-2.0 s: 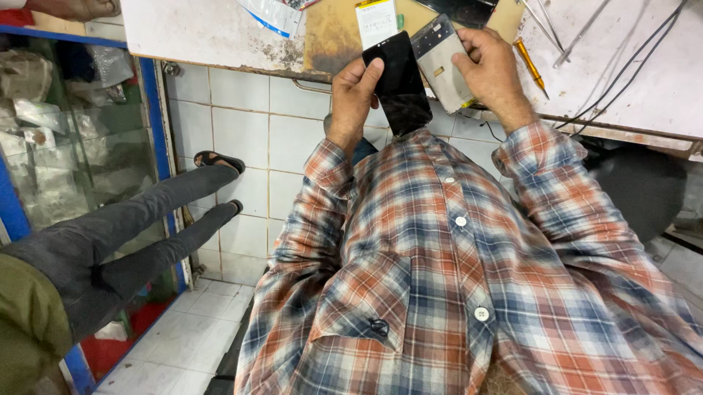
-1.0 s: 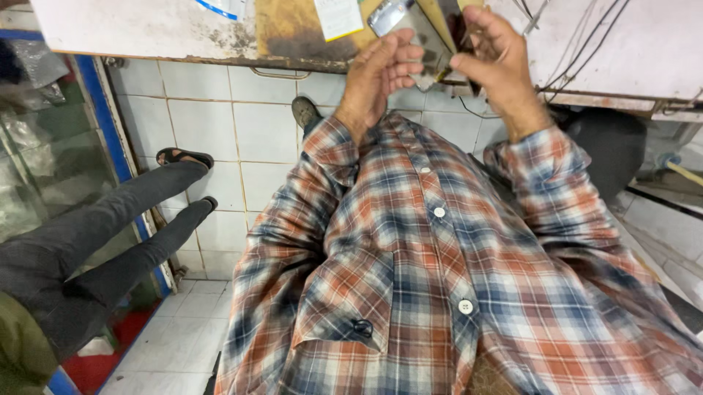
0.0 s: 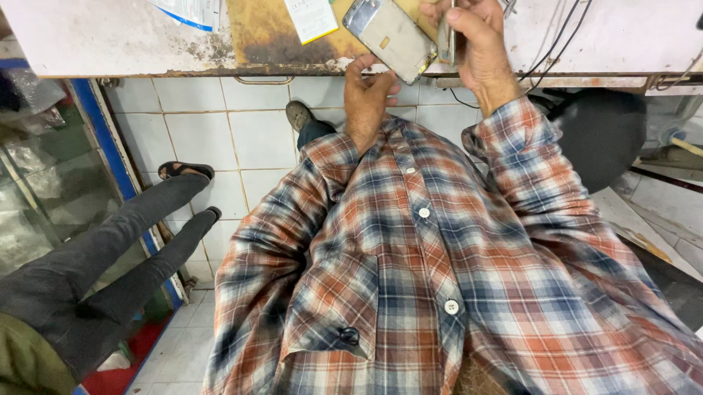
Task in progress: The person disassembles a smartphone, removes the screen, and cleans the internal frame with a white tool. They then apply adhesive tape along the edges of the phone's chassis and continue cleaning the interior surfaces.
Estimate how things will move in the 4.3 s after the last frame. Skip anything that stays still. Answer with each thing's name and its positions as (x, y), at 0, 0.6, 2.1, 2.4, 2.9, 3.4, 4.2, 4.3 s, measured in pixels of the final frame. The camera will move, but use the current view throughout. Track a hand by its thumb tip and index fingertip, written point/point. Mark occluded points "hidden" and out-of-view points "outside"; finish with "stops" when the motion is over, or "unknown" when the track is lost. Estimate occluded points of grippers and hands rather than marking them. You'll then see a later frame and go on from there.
grey metal phone chassis: (390, 36) (380, 44) hidden hidden hidden (335, 88) (365, 95) (362, 101)
black notched phone screen with silver back: (447, 31) (434, 39) (370, 60) (370, 62) (372, 65) (388, 72) (436, 84) (455, 84)
left hand: (389, 76)/(374, 60) (379, 61)/(382, 38) (325, 64)/(368, 38) (326, 65)/(372, 40) (328, 67)/(368, 40) (299, 79)/(355, 45) (370, 91)/(385, 60) (362, 91)/(393, 55)
right hand: (447, 15)/(445, 6) (447, 34)/outside (362, 109)/(380, 47) (359, 111)/(378, 51) (361, 112)/(379, 55) (373, 113)/(405, 54) (453, 80)/(461, 57) (471, 81)/(482, 53)

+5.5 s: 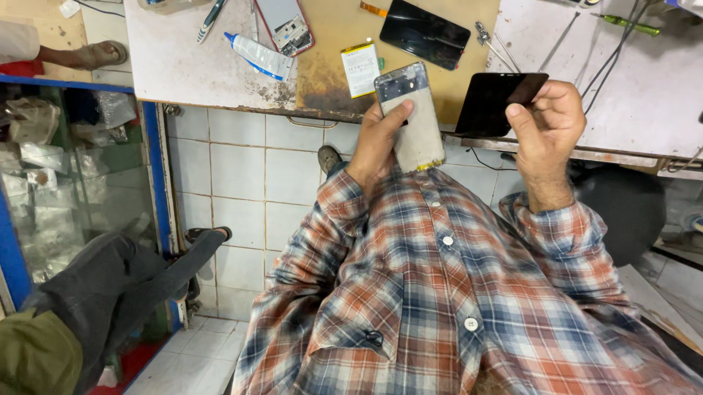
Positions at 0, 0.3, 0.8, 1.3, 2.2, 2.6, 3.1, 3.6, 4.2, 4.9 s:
grey metal phone chassis: (410, 117) (424, 103) (417, 97) (443, 79) (443, 79) (443, 79) (443, 79) (429, 89) (400, 107) (188, 119)
black notched phone screen with silver back: (498, 105) (503, 98) (518, 95) (512, 117) (596, 128) (567, 107) (585, 72) (576, 51) (560, 89) (560, 89)
left hand: (407, 105)/(413, 99) (420, 97)/(421, 88) (414, 118)/(386, 86) (444, 119)/(448, 111) (450, 130)/(453, 123) (441, 116)/(445, 114) (414, 115)/(412, 112) (423, 122)/(419, 135) (362, 107)/(388, 93) (205, 104)/(268, 77)
right hand: (512, 105)/(529, 95) (512, 104)/(529, 88) (499, 110)/(513, 95) (467, 127)/(477, 110) (464, 109)/(468, 100) (463, 108)/(476, 78) (584, 72)/(591, 53) (552, 75)/(565, 54) (424, 112)/(418, 98) unknown

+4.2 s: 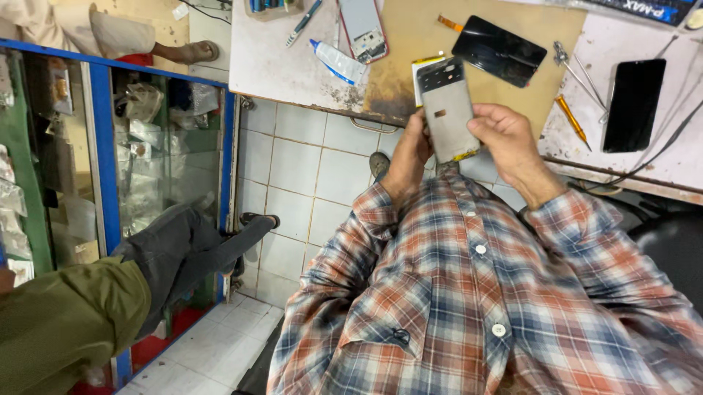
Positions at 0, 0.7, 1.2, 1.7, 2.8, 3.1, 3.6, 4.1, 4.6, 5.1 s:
grey metal phone chassis: (448, 110) (269, 103) (174, 78) (215, 89) (403, 99) (421, 94) (423, 93) (419, 99) (424, 133) (426, 140)
white and teal toothbrush: (305, 21) (305, 21) hidden hidden (452, 124) (466, 121) (459, 119) (456, 115) (483, 107) (493, 107)
left hand: (412, 115)/(438, 104) (275, 102)/(330, 82) (254, 98)/(305, 80) (278, 102)/(336, 86) (442, 130)/(400, 95) (453, 128)/(415, 95) (454, 126)/(421, 90) (451, 122)/(420, 80) (393, 120)/(423, 85) (408, 131)/(428, 93)

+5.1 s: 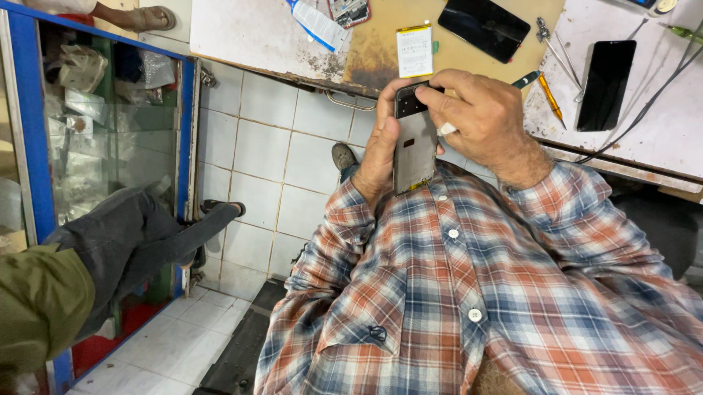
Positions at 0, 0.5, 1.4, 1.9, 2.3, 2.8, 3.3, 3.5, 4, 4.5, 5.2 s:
grey metal phone chassis: (414, 138) (417, 139) (439, 125) (436, 125) (416, 131) (402, 130) (397, 117) stops
white and teal toothbrush: (489, 102) (498, 99) (492, 122) (488, 125) (503, 106) (493, 78) (403, 94) (412, 87) (416, 88) (424, 91) (460, 78)
left hand: (388, 120)/(409, 79) (409, 131)/(417, 84) (462, 134)/(442, 80) (457, 134)/(435, 83) (418, 117)/(419, 76) (364, 104)/(420, 91) (360, 102)/(381, 76) (357, 101)/(377, 73) (355, 104)/(379, 70) (357, 104)/(393, 78) (350, 99)/(420, 82)
right hand: (430, 108)/(423, 93) (436, 115)/(431, 96) (456, 114)/(456, 96) (454, 115)/(454, 96) (466, 103)/(467, 87) (493, 87)/(482, 67) (401, 99)/(398, 79) (399, 101)/(396, 81) (410, 92)/(408, 71) (425, 92)/(423, 72) (452, 81)/(453, 60)

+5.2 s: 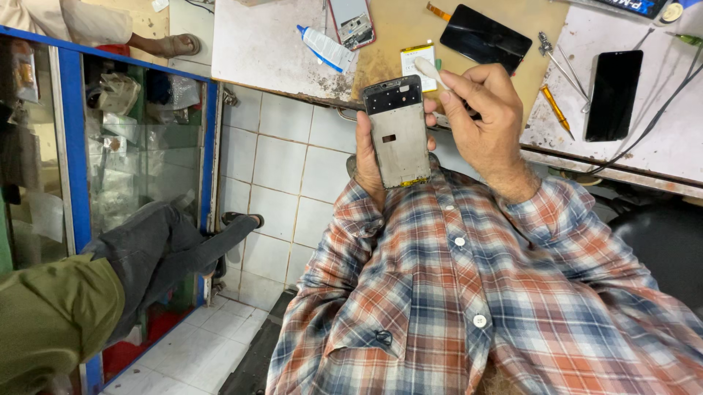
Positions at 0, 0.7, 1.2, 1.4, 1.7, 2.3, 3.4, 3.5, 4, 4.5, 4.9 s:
grey metal phone chassis: (397, 131) (399, 131) (408, 130) (409, 127) (408, 122) (408, 129) (397, 130) (398, 133) (401, 132) (403, 132) (401, 139)
white and teal toothbrush: (453, 91) (437, 94) (440, 88) (422, 93) (418, 98) (435, 78) (477, 72) (488, 69) (470, 75) (465, 73) (475, 88)
left hand: (351, 112)/(417, 95) (356, 109)/(423, 106) (371, 108)/(395, 72) (375, 111)/(391, 73) (373, 111)/(390, 69) (370, 112)/(387, 68) (350, 105)/(394, 69) (351, 106)/(397, 72) (355, 103)/(402, 71) (359, 99)/(412, 73) (362, 108)/(412, 95)
right hand: (445, 94)/(445, 74) (435, 101)/(431, 84) (425, 103)/(424, 84) (415, 103)/(414, 82) (412, 106)/(410, 85) (421, 97)/(420, 79) (469, 81)/(463, 69) (476, 76)/(476, 64) (465, 80)/(465, 70) (462, 81)/(458, 71) (453, 106)/(438, 100)

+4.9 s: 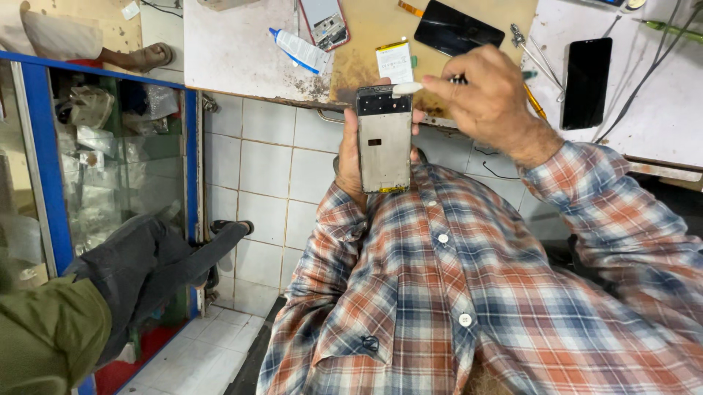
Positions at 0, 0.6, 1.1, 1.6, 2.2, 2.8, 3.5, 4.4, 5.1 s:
grey metal phone chassis: (384, 138) (387, 137) (383, 110) (368, 77) (375, 76) (415, 96) (419, 94) (424, 98) (423, 100)
black notched phone screen with silver back: (587, 83) (587, 83) (587, 83) (587, 83) (577, 88) (597, 64) (505, 93) (493, 107) (497, 109)
white and teal toothbrush: (456, 81) (458, 105) (438, 91) (459, 97) (619, 78) (609, 94) (556, 117) (558, 129) (558, 130)
left hand: (341, 110)/(393, 92) (347, 106)/(403, 101) (340, 88)/(391, 73) (325, 63)/(369, 35) (332, 56)/(373, 27) (378, 66)/(432, 61) (376, 63)/(441, 56) (377, 66)/(450, 58) (376, 67)/(449, 58)
right hand: (435, 101)/(418, 97) (435, 122)/(416, 118) (411, 111)/(399, 97) (425, 121)/(415, 107) (575, 84)/(616, 66) (599, 92)/(608, 82) (534, 100)/(530, 93) (516, 118)/(517, 109) (519, 121)/(520, 111)

